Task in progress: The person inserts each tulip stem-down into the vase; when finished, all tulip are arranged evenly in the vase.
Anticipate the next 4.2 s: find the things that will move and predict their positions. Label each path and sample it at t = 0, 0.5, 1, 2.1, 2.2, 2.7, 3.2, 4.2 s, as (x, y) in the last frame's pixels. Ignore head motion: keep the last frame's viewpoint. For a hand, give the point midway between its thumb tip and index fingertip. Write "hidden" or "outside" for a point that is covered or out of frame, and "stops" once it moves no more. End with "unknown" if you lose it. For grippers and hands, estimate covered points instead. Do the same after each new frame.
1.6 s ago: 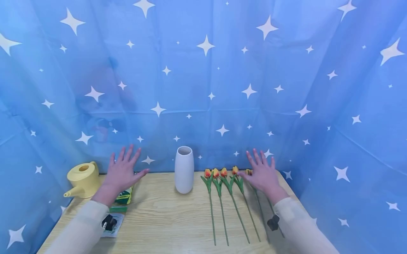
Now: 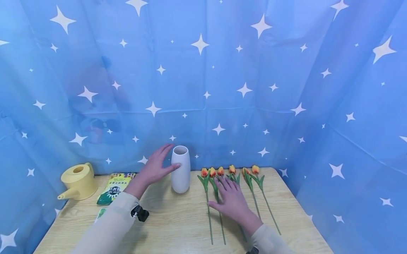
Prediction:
yellow-orange tulip: (207, 192) (207, 192) (207, 192) (204, 188) (204, 186) (209, 178) (216, 164) (232, 143)
right hand: (217, 191) (212, 197) (211, 200) (210, 198) (210, 197) (213, 187) (216, 175) (229, 150)

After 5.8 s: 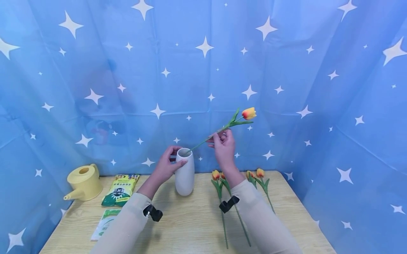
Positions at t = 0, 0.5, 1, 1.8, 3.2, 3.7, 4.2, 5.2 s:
yellow-orange tulip: (226, 127) (210, 131) (196, 134) (186, 149) (189, 154) stops
right hand: (220, 133) (205, 139) (196, 145) (191, 147) (219, 178) (225, 194) (226, 201) (223, 203)

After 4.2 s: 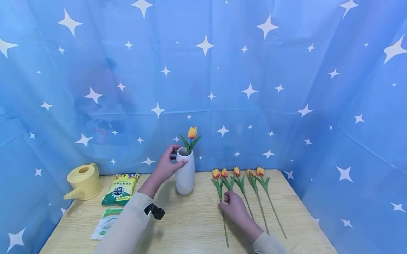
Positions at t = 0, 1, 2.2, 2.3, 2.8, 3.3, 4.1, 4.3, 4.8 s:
yellow-orange tulip: (221, 197) (218, 196) (220, 178) (221, 178) (223, 170) (228, 160) (238, 138) (238, 134) (233, 127)
right hand: (227, 200) (224, 202) (221, 186) (221, 185) (221, 177) (223, 167) (231, 143) (231, 139) (223, 132)

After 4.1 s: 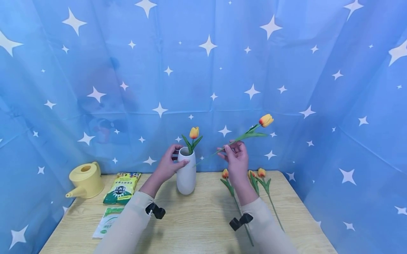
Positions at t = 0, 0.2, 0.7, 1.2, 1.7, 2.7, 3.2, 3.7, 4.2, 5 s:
yellow-orange tulip: (240, 139) (240, 135) (236, 127) (215, 131) (203, 136) (196, 141) (193, 150) (191, 153) stops
right hand: (233, 144) (233, 139) (225, 133) (209, 137) (201, 142) (197, 149) (197, 149) (202, 153) (216, 164) (237, 187)

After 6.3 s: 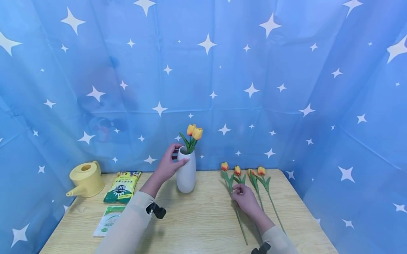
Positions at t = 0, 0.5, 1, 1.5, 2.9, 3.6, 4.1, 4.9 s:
yellow-orange tulip: (231, 191) (234, 182) (235, 176) (239, 171) (247, 143) (223, 139) (207, 139) (192, 147)
right hand: (238, 192) (239, 183) (237, 178) (239, 173) (244, 143) (221, 142) (207, 143) (196, 148)

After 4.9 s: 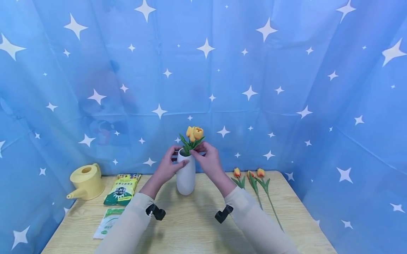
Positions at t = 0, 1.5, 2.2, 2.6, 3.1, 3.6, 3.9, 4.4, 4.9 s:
yellow-orange tulip: (244, 193) (244, 193) (244, 193) (244, 193) (244, 193) (244, 193) (243, 193) (241, 184) (244, 178)
right hand: (196, 149) (202, 157) (224, 168) (240, 180) (248, 193) (248, 194) (249, 195) (247, 188) (245, 179)

